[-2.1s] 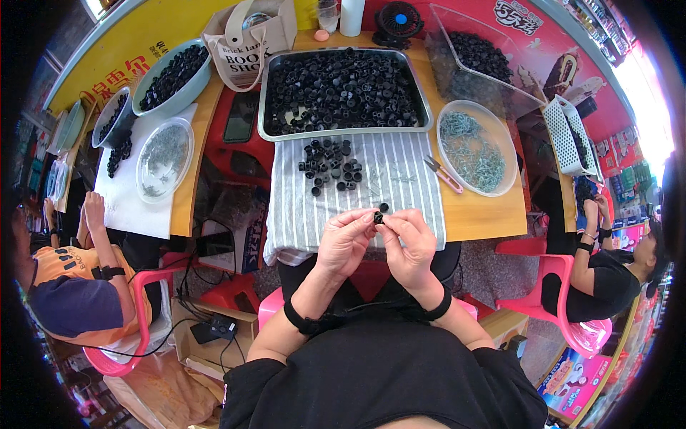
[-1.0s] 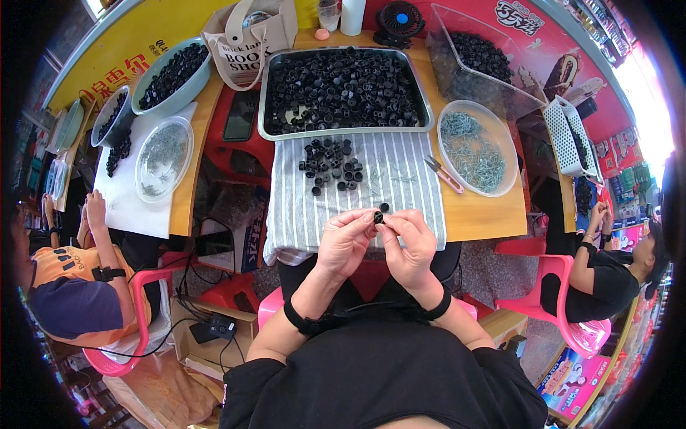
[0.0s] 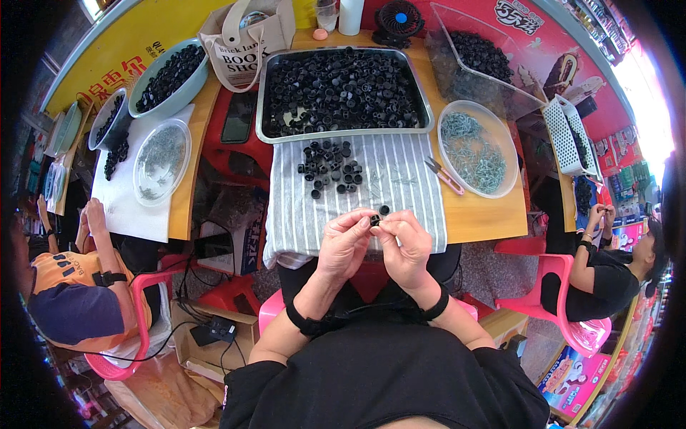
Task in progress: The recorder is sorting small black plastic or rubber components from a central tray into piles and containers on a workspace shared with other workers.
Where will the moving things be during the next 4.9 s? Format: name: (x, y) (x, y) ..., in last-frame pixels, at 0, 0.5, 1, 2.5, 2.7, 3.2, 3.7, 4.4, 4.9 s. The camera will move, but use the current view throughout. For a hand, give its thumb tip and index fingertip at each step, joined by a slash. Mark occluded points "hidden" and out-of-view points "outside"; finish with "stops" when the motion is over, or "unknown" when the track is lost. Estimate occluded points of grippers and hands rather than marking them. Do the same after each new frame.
black plastic cap: (384, 210) (384, 210) (384, 210) (385, 215) (372, 229) (364, 219) (363, 217) (358, 214) (354, 212)
left hand: (365, 221)/(371, 212) (366, 230)/(372, 214) (369, 228)/(378, 216) (362, 227)/(367, 217) (362, 225)/(376, 216) (356, 223)/(362, 208) (355, 223)/(361, 207) (360, 217)/(360, 206) (330, 185)/(324, 181)
right hand: (378, 227)/(382, 227) (375, 226)/(383, 224) (377, 223)/(380, 217) (383, 220)/(385, 208) (373, 237)/(369, 224) (380, 197)/(379, 193) (374, 205)/(374, 200) (380, 202)/(377, 195) (394, 216)/(389, 212)

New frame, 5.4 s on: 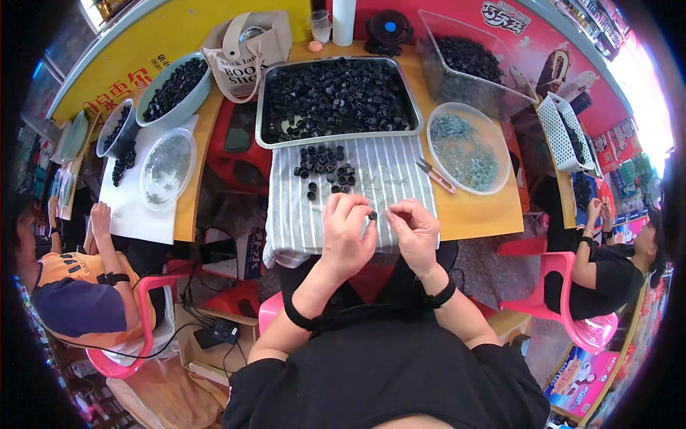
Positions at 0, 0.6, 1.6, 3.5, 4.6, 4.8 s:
small black plastic insert: (372, 216) (380, 224) (386, 221) (384, 224) hidden hidden
left hand: (371, 223)/(369, 213) (378, 231)/(378, 221) (384, 227)/(383, 217) (353, 214)/(363, 202) (358, 223)/(367, 208) (358, 223)/(366, 208)
right hand: (389, 215)/(389, 210) (389, 223)/(388, 220) (396, 223)/(391, 212) (386, 230)/(388, 221) (379, 226)/(380, 220) (375, 228)/(377, 223)

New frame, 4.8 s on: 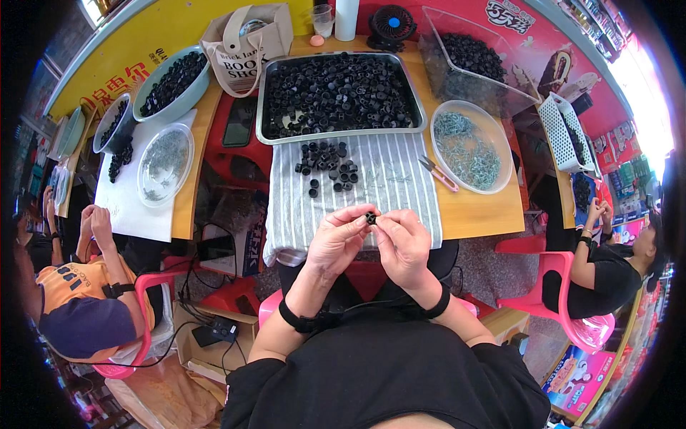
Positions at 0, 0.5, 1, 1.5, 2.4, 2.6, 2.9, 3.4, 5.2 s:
left hand: (360, 222)/(369, 206) (361, 223)/(368, 212) (362, 225)/(368, 215) (366, 228)/(373, 214) (376, 228)/(379, 211) (377, 225)/(373, 196) (383, 236)/(377, 204) (352, 231)/(354, 237) (342, 194)/(342, 189)
right hand: (378, 227)/(380, 222) (374, 231)/(379, 227) (373, 231)/(378, 229) (375, 227)/(382, 226) (378, 225)/(385, 219) (382, 223)/(384, 210) (414, 194)/(421, 189) (421, 196)/(419, 187) (422, 196)/(421, 194)

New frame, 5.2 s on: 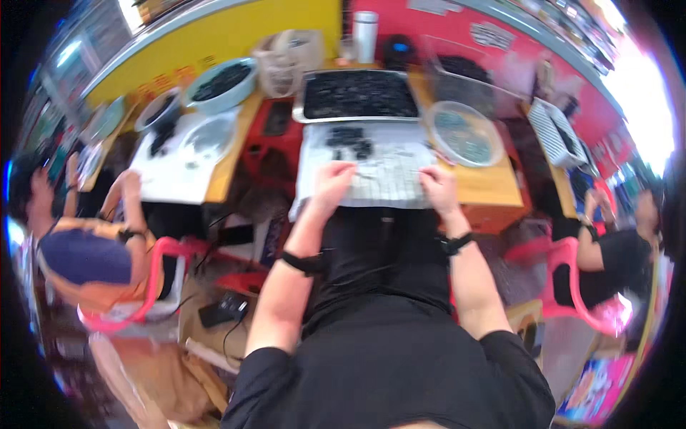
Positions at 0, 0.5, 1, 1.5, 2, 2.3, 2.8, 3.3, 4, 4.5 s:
black plastic cap: hidden hidden hidden hidden hidden hidden (356, 164) (369, 186) (361, 183) (362, 182)
left hand: (355, 170)/(355, 169) (341, 166)/(319, 140) (335, 175)/(324, 152) (260, 188)/(244, 187) (272, 197)/(256, 198) (272, 190)/(260, 191) (339, 179)/(340, 172) (364, 189)/(372, 181) (359, 189)/(361, 177) (357, 187)/(361, 176)
right hand: (421, 175)/(421, 175) (408, 176)/(408, 176) (399, 173)/(398, 173) (419, 176)/(417, 176) (417, 174)/(416, 175) (391, 178)/(392, 175) (357, 167)/(358, 159) (376, 194)/(373, 185) (378, 166)/(375, 163) (384, 169)/(382, 168)

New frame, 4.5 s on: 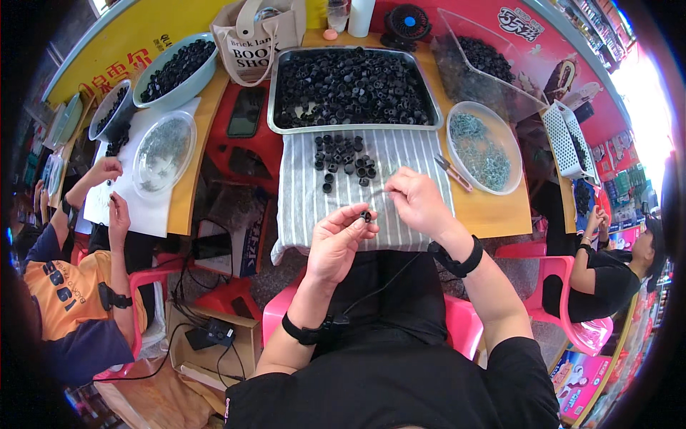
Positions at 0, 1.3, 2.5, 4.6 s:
right hand: (393, 194)/(390, 192) (380, 162)/(372, 160) (363, 152)/(360, 150) (366, 157)/(362, 156)

